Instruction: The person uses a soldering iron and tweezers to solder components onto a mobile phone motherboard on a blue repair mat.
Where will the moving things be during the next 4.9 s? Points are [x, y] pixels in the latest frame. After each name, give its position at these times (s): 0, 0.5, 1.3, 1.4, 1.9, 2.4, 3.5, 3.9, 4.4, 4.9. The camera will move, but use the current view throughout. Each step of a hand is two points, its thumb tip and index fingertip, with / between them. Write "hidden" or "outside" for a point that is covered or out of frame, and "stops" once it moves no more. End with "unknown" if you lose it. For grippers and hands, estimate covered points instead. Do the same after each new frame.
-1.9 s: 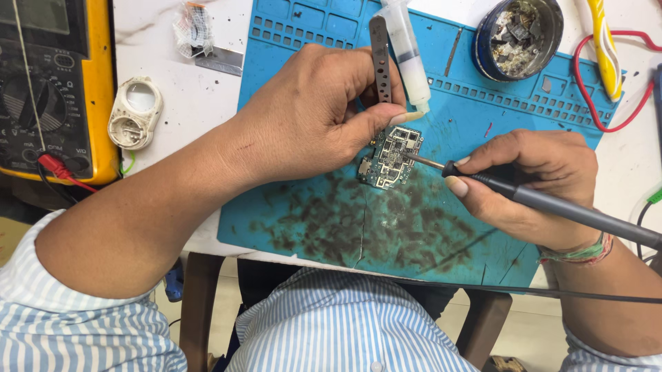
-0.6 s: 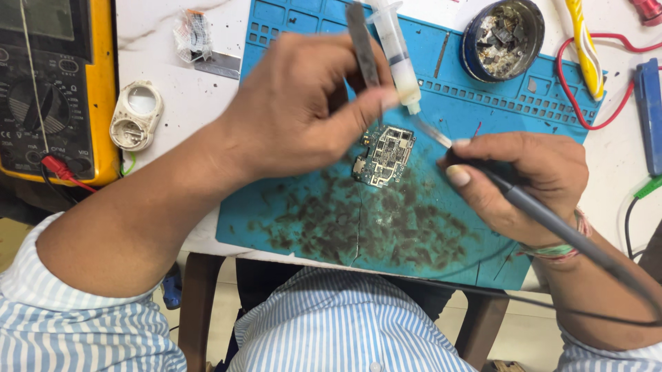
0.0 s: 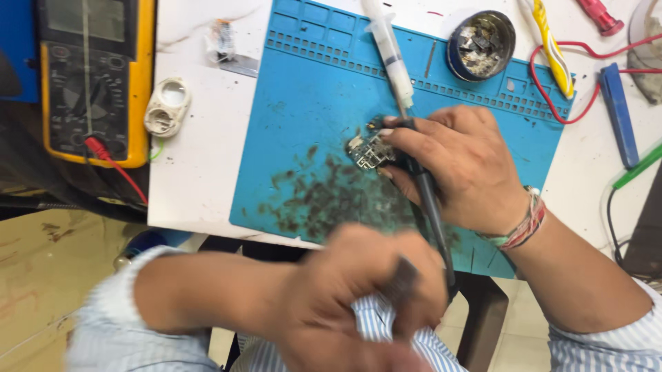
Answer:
grey soldering iron: [425, 186] [447, 182] [442, 172] [452, 151] [411, 194] [493, 198] [518, 191] [509, 193] stops
perforated metal tweezers: [399, 284] hidden hidden hidden [271, 57] [335, 57] [362, 89] [364, 92] [369, 100] [367, 100]
phone motherboard: [372, 151] [405, 147] [391, 140] [398, 117] [368, 160] stops
left hand: [407, 357]/[398, 317] [444, 348]/[436, 330] [451, 272]/[460, 269] [459, 255]/[472, 255] [294, 81]/[307, 58] [362, 102]/[347, 78] [373, 136]/[370, 118] [374, 138]/[367, 123] [371, 145]/[369, 132] [371, 145]/[371, 129]
right hand: [389, 173]/[390, 133] [402, 170]/[424, 117] [395, 168]/[421, 109] [392, 152]/[428, 88] [376, 182]/[390, 128] [439, 138]/[441, 102] [445, 178]/[455, 175] [436, 179]/[445, 171] stops

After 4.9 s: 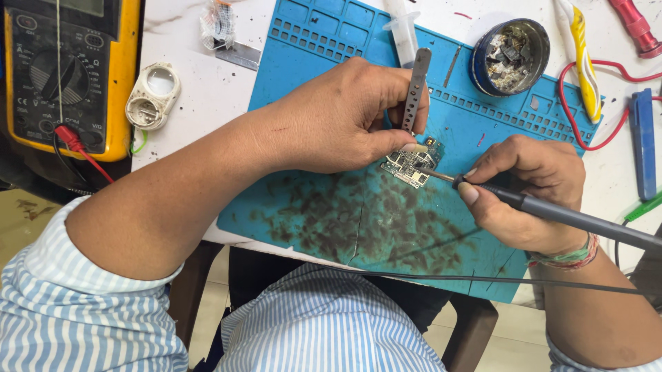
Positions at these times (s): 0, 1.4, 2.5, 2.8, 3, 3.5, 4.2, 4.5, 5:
grey soldering iron: [544, 209] [552, 214] [533, 230] stops
right hand: [468, 185]/[479, 180] [476, 188]/[487, 185] [462, 194]/[477, 188] stops

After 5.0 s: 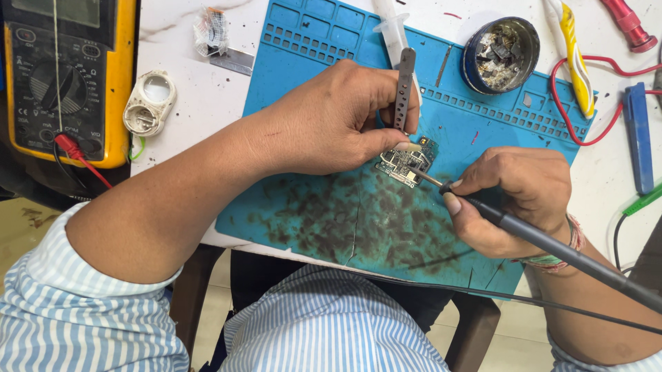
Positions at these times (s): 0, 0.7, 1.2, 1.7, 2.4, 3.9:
grey soldering iron: [524, 230] [526, 231] [549, 227] [526, 227] [454, 211] [565, 223]
perforated metal tweezers: [402, 99] [402, 100] [402, 95] [398, 73] [378, 40] [392, 68]
phone motherboard: [408, 162] [407, 163] [407, 162] [386, 174] stops
flux syringe with green and white label: [394, 41] [394, 41] [394, 41] [387, 34] [448, 68] [448, 68]
left hand: [407, 147]/[403, 133] [405, 147]/[404, 131] [403, 141]/[403, 125] [420, 119]/[412, 105] [404, 66]/[405, 60] [409, 100]/[402, 96]
right hand: [453, 196]/[467, 190] [456, 196]/[467, 189] [480, 179]/[499, 179] [468, 172]/[477, 162] [406, 203]/[443, 155] [514, 170]/[505, 144]

